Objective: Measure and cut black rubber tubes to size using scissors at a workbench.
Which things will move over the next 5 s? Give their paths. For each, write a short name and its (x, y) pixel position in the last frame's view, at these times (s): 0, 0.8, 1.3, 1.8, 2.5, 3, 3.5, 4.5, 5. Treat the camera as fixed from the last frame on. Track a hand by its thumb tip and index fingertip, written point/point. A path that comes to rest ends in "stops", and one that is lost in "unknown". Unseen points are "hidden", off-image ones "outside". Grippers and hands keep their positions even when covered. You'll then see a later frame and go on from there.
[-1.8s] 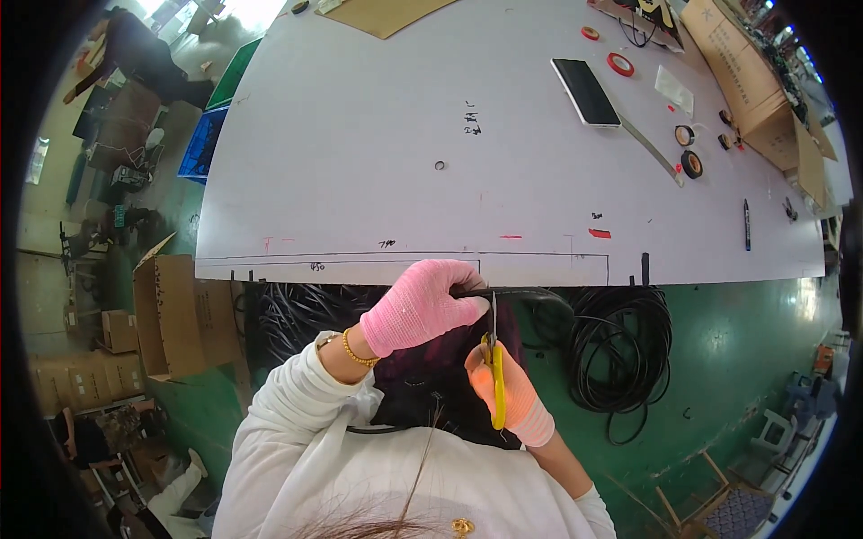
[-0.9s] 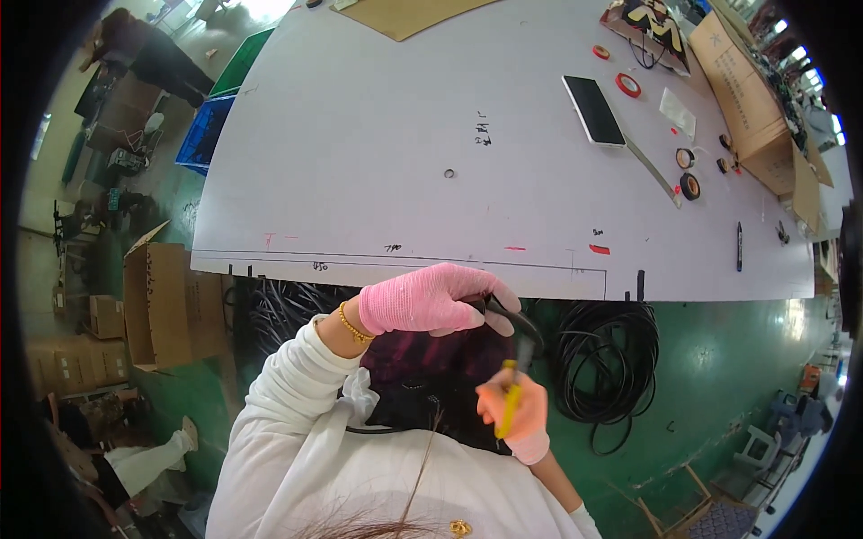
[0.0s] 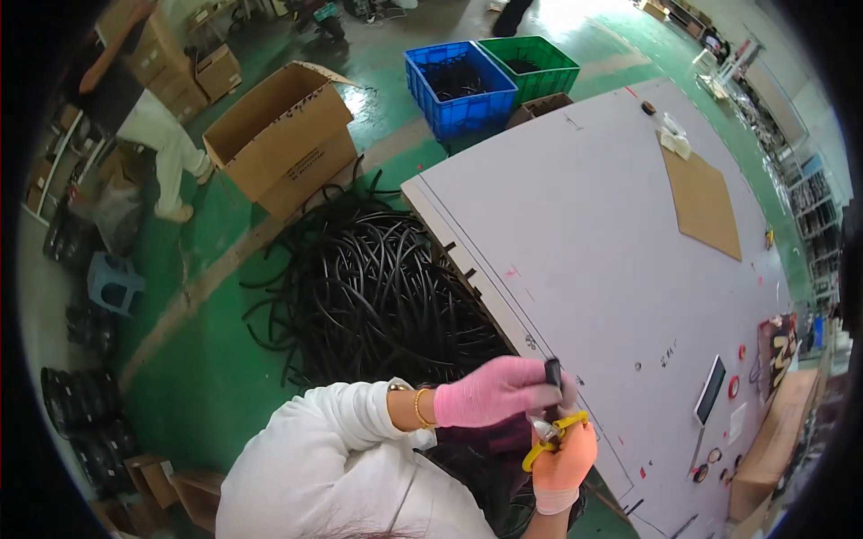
yellow-handled scissors: (553, 437) (541, 371) (546, 364) (540, 359) (599, 478) (600, 440) (598, 434) (596, 420) (610, 424)
long black rubber tube: (553, 384) (495, 283) (491, 276) (489, 274) (524, 358) (531, 362) (528, 362) (548, 362) (548, 371)
left hand: (552, 389)/(566, 391) (491, 227)/(469, 230) (484, 220)/(462, 225) (482, 218)/(459, 224) (444, 201)/(431, 201) (439, 192)/(419, 193) (438, 190)/(417, 192) (577, 440)/(586, 423) (581, 430)/(584, 417)
right hand: (540, 439)/(550, 421) (543, 374)/(537, 347) (536, 369)/(538, 336) (539, 366)/(531, 333) (577, 477)/(581, 469) (590, 447)/(599, 450) (591, 446)/(600, 444) (593, 434)/(597, 434) (604, 440)/(608, 442)

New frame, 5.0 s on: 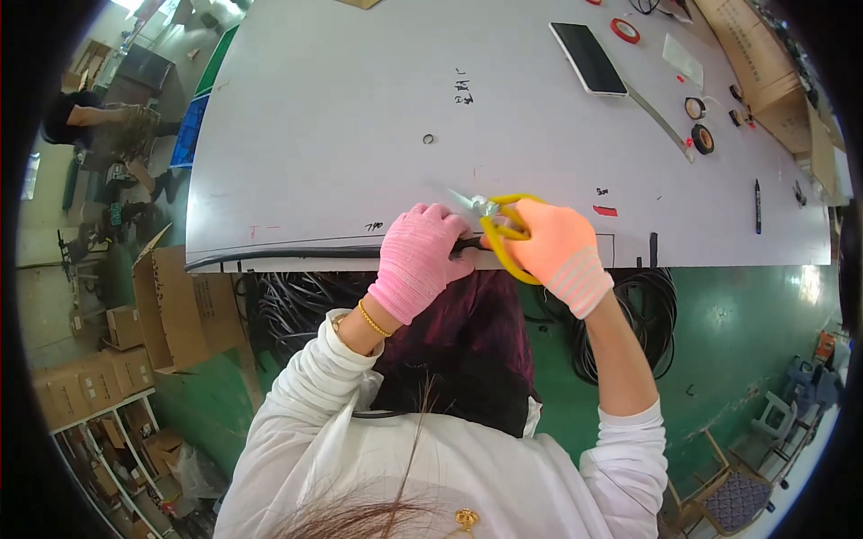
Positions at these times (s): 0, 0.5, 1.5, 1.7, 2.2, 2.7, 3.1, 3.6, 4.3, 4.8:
yellow-handled scissors: (491, 212) (499, 348) (494, 352) (493, 351) (562, 379) (359, 371) (399, 309) (422, 267) (373, 222) (374, 219)
long black rubber tube: (348, 252) (494, 263) (534, 294) (521, 315) (486, 313) (312, 299) (242, 276) (319, 235) (273, 235) (274, 234)
left hand: (469, 249)/(456, 235) (471, 270)/(463, 264) (471, 308)/(515, 281) (477, 319)/(518, 305) (457, 316)/(462, 300) (350, 351)/(348, 296) (229, 282)/(269, 285) (208, 236)/(195, 235) (229, 221)/(228, 239) (226, 221)/(227, 239)
right hand: (499, 234)/(521, 225) (468, 371)/(481, 357) (465, 366)/(472, 373) (461, 368)/(475, 380) (523, 359)/(535, 340) (389, 359)/(363, 335) (377, 318)/(360, 287) (429, 259)/(391, 247) (380, 227)/(350, 219) (378, 230)/(351, 216)

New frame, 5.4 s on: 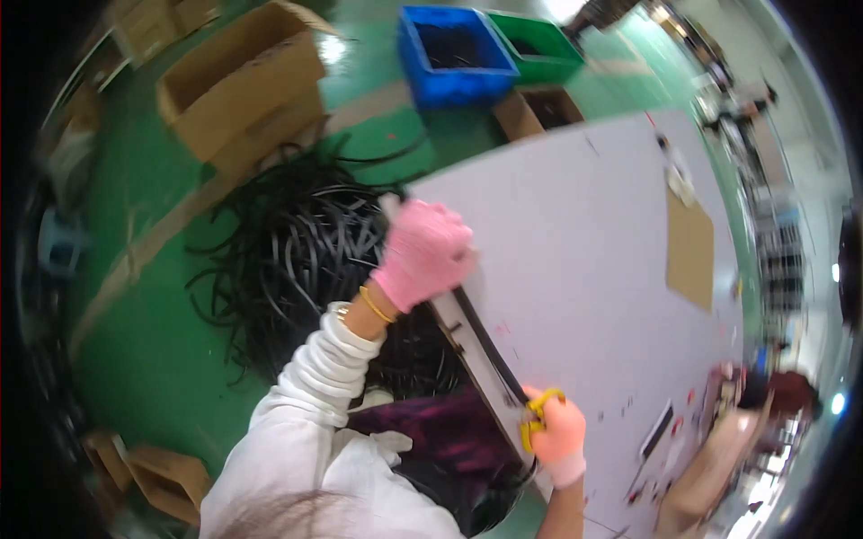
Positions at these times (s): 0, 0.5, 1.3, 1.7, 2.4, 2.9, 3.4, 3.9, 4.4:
yellow-handled scissors: (535, 416) (555, 507) (550, 460) (551, 457) (551, 450) (570, 468) (480, 517) (491, 515) (498, 519)
long black rubber tube: (483, 337) (498, 408) (500, 405) (500, 405) (512, 406) (510, 414) (549, 493) (550, 509) (552, 509)
left hand: (466, 252)/(450, 253) (443, 226)/(426, 227) (431, 204)/(405, 202) (433, 197)/(407, 198) (531, 469)/(542, 456) (532, 462)/(541, 450) (539, 490)/(536, 486) (536, 502)/(534, 497) (536, 501)/(543, 496)
right hand: (533, 415)/(530, 394) (536, 502)/(529, 490) (549, 480)/(554, 476) (550, 478)/(554, 477) (549, 469)/(552, 468) (559, 482)/(566, 482) (466, 522)/(466, 510) (481, 520)/(471, 509) (494, 520)/(475, 519)

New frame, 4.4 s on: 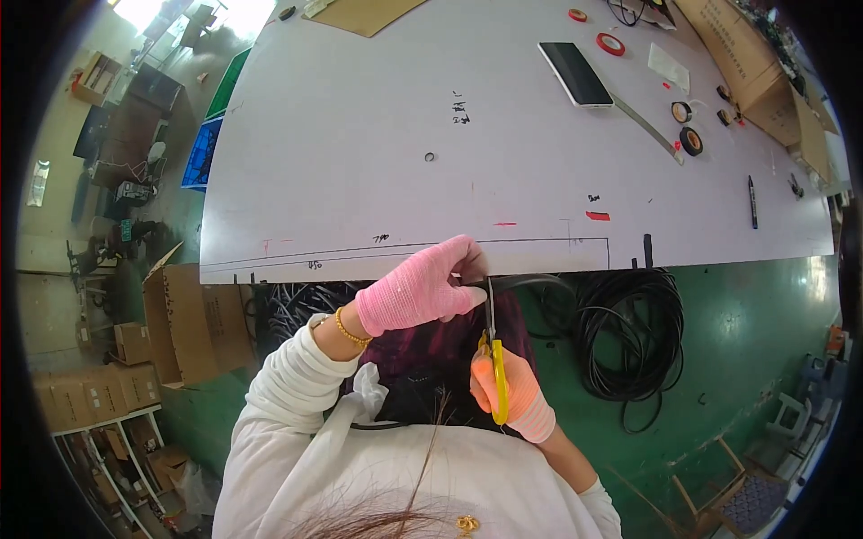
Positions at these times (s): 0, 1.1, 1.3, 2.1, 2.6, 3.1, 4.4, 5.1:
yellow-handled scissors: (495, 350) (518, 312) (435, 319) (392, 285) (406, 250) (390, 236) (399, 265) (503, 233)
long black rubber tube: (523, 280) (475, 278) (384, 292) (279, 269) (292, 253) (288, 248) (293, 262) (346, 259)
short black rubber tube: (461, 280) (217, 291) hidden hidden hidden hidden hidden hidden
left hand: (468, 297)/(482, 282) (278, 289)/(269, 265) (339, 320)/(336, 278) (228, 258)/(209, 254) (249, 234)/(244, 253) (244, 233)/(246, 250) (244, 243)/(238, 256) (230, 243)/(221, 262)
right hand: (471, 359)/(472, 372) (492, 312)/(493, 299) (418, 313)/(420, 298) (392, 283)/(372, 267) (409, 264)/(381, 248) (383, 254)/(373, 240) (391, 278)/(389, 258) (493, 251)/(512, 256)

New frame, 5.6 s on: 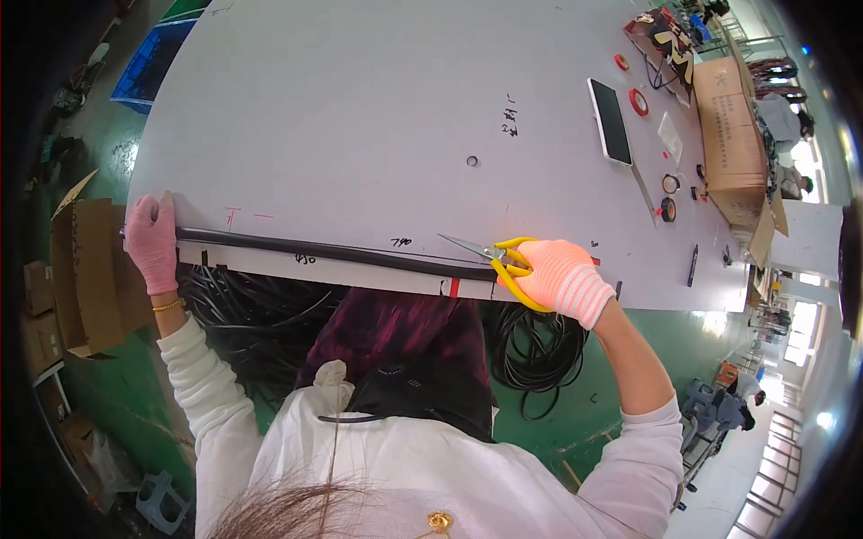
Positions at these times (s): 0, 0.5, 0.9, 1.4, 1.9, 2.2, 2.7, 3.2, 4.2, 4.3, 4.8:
yellow-handled scissors: (499, 256) (491, 248) (486, 246) (557, 266) (483, 368) (482, 364) (486, 365) (489, 376) (499, 346) (485, 347) (463, 340)
long black rubber tube: (340, 252) (316, 240) (344, 245) (355, 250) (372, 293) (375, 304) (372, 303) (552, 327) (504, 305) (495, 321) (229, 292)
left hand: (164, 196)/(151, 221) (410, 269)/(413, 243) (477, 282)/(472, 264) (472, 279)/(467, 263) (492, 317)/(484, 306) (498, 329)/(489, 316) (496, 326)/(489, 314) (501, 345)/(529, 339) (439, 369)/(463, 326) (477, 372)/(502, 334) (100, 266)/(109, 212)
right hand: (503, 273)/(512, 256) (496, 267)/(507, 251) (494, 261)/(510, 258) (533, 280)/(543, 276) (461, 385)/(460, 375) (461, 376)/(456, 376) (470, 374)/(457, 376) (471, 388)/(461, 395) (467, 339)/(480, 321) (450, 341)/(464, 315) (443, 352)/(460, 334)

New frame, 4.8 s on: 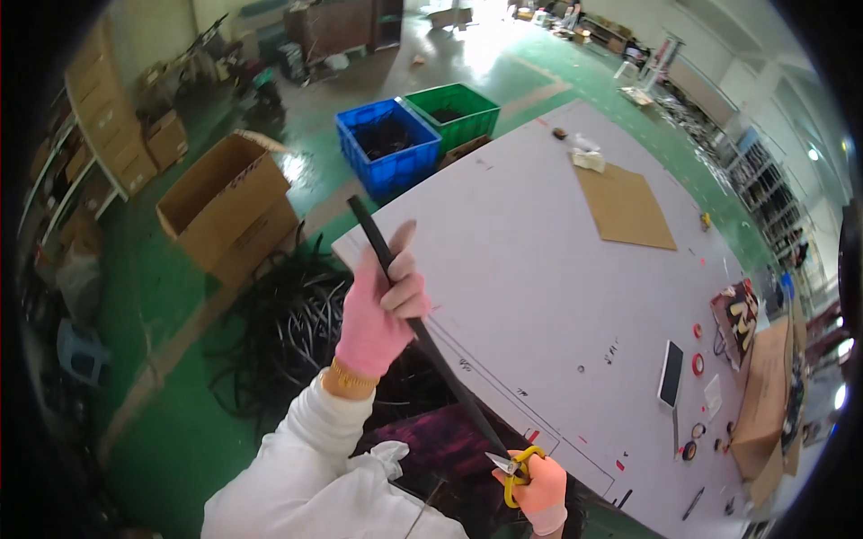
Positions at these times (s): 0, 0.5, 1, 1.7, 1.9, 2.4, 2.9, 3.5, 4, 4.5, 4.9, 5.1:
yellow-handled scissors: (516, 472) (521, 438) (533, 419) (536, 411) (537, 412) (531, 408) (554, 476) (562, 437) (561, 432) (559, 426) stops
long black rubber tube: (429, 344) (464, 338) (439, 324) (439, 324) (440, 326) (435, 325) (449, 379) (470, 382) (472, 384) (488, 397) (482, 377) (482, 379)
left hand: (378, 249)/(416, 236) (410, 266)/(394, 242) (419, 274)/(398, 278) (409, 270)/(392, 276) (410, 269)/(390, 274) (406, 270)/(386, 273) (384, 258)/(367, 258) (373, 248)/(353, 247) (371, 246)/(351, 246) (479, 379)/(490, 365) (539, 444)/(545, 428) (539, 442)/(544, 426)
right hand: (497, 474)/(517, 466) (516, 437)/(526, 426) (533, 421)/(530, 407) (521, 419)/(528, 403) (523, 417)/(530, 403) (519, 415)/(522, 401) (531, 482)/(530, 471) (560, 450)/(569, 450) (565, 451)/(574, 447) (560, 445)/(571, 444) (557, 439)/(569, 439) (556, 439)/(567, 437)

